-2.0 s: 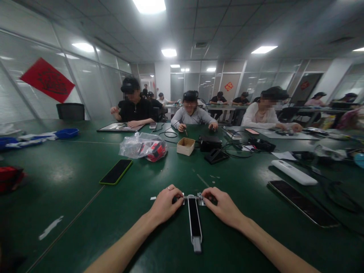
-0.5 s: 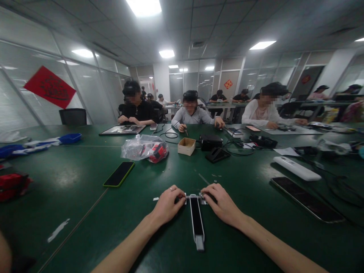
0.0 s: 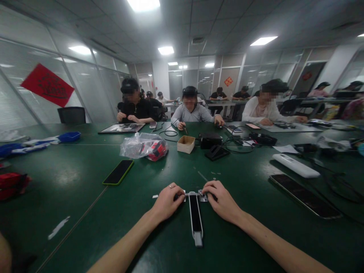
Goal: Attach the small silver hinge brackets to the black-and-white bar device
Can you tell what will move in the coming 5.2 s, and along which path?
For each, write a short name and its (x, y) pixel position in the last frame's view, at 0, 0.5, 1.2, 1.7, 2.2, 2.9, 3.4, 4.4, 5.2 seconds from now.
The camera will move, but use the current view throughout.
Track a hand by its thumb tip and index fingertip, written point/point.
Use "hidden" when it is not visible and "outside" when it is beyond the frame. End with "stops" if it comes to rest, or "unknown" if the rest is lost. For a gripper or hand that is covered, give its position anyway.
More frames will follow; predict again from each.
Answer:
left hand: (184, 195)/(184, 197) (184, 196)/(184, 197) (184, 196)/(185, 197) (182, 194)/(184, 190) (195, 202)/(195, 199) (182, 195)/(182, 196) (184, 196)/(186, 196) stops
right hand: (210, 193)/(202, 195) (210, 194)/(202, 194) (218, 182)/(215, 176) (213, 182)/(211, 184) (197, 197)/(195, 204) (204, 193)/(203, 194) (203, 196)/(202, 197) stops

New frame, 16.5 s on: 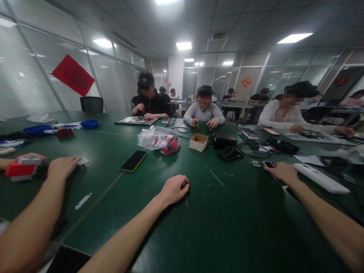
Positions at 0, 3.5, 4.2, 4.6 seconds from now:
black-and-white bar device: (274, 170) (282, 178) (212, 213) (213, 213)
left hand: (187, 186)/(188, 186) (188, 186)/(188, 186) (196, 194)/(198, 193) (198, 195)/(198, 193)
right hand: (265, 166)/(273, 170) (268, 172)/(277, 180) (210, 189)/(217, 200) (218, 192)/(215, 195)

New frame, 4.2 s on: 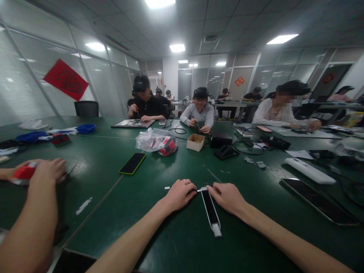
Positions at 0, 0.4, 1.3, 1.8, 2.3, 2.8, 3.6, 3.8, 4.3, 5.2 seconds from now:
small silver hinge bracket: (261, 165) (261, 165) (261, 165) (261, 165) (261, 165) hidden hidden hidden hidden (240, 179)
small silver hinge bracket: (249, 160) (249, 160) (249, 160) (249, 160) (249, 160) (249, 160) hidden hidden hidden (236, 175)
left hand: (195, 192)/(196, 192) (197, 193)/(197, 191) (193, 190)/(195, 188) (195, 190)/(195, 189) (196, 188)/(196, 189) stops
right hand: (208, 187)/(215, 197) (215, 189)/(212, 192) (213, 191)/(211, 191) (212, 190)/(210, 192) (212, 188)/(209, 190) (249, 162)/(260, 160) (242, 158)/(248, 154) (241, 159)/(243, 155) (238, 162)/(236, 155) (237, 180)/(234, 170)

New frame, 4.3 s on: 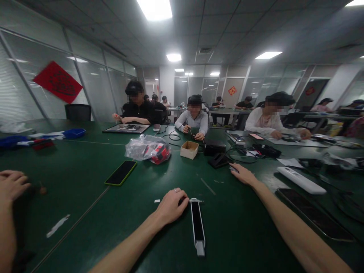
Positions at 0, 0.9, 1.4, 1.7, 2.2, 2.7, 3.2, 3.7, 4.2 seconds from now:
right hand: (232, 170)/(230, 163) (231, 190)/(228, 179) (227, 190)/(228, 178) (240, 171)/(247, 169) (239, 185)/(236, 180) (236, 170)/(232, 167) (230, 170)/(228, 169) (233, 180)/(230, 181) (234, 183)/(231, 180)

